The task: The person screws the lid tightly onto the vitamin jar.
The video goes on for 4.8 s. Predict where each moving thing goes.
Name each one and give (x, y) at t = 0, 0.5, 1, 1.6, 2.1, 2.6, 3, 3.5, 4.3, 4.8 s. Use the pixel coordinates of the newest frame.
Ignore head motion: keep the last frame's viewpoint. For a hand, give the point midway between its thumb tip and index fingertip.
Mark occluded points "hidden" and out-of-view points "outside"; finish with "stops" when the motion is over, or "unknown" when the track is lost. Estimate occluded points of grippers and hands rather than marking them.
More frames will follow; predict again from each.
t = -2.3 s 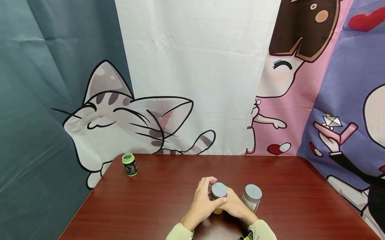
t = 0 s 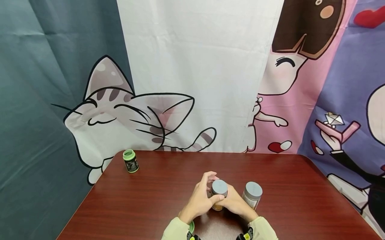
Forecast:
left hand: (220, 185) (220, 188) (222, 188) (222, 187) (221, 189) (222, 191) (219, 193) stops

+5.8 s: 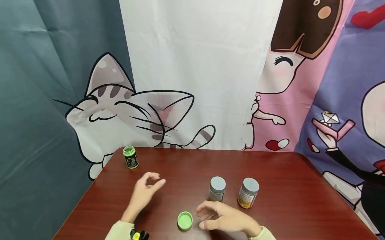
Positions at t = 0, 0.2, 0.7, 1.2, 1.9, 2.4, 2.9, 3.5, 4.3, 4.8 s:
green bottle with black label: (131, 157) (131, 157) (131, 157) (131, 157) (131, 157) (140, 163) (159, 173) (179, 185) (187, 190) (189, 189)
left hand: (161, 180) (139, 176) (122, 167) (121, 157) (129, 158) (141, 165) (162, 173) (182, 185) (190, 192) (192, 192)
right hand: (199, 221) (191, 220) (188, 219) (188, 218) (185, 223) (181, 224) (180, 225) (183, 231) (185, 232) (187, 227)

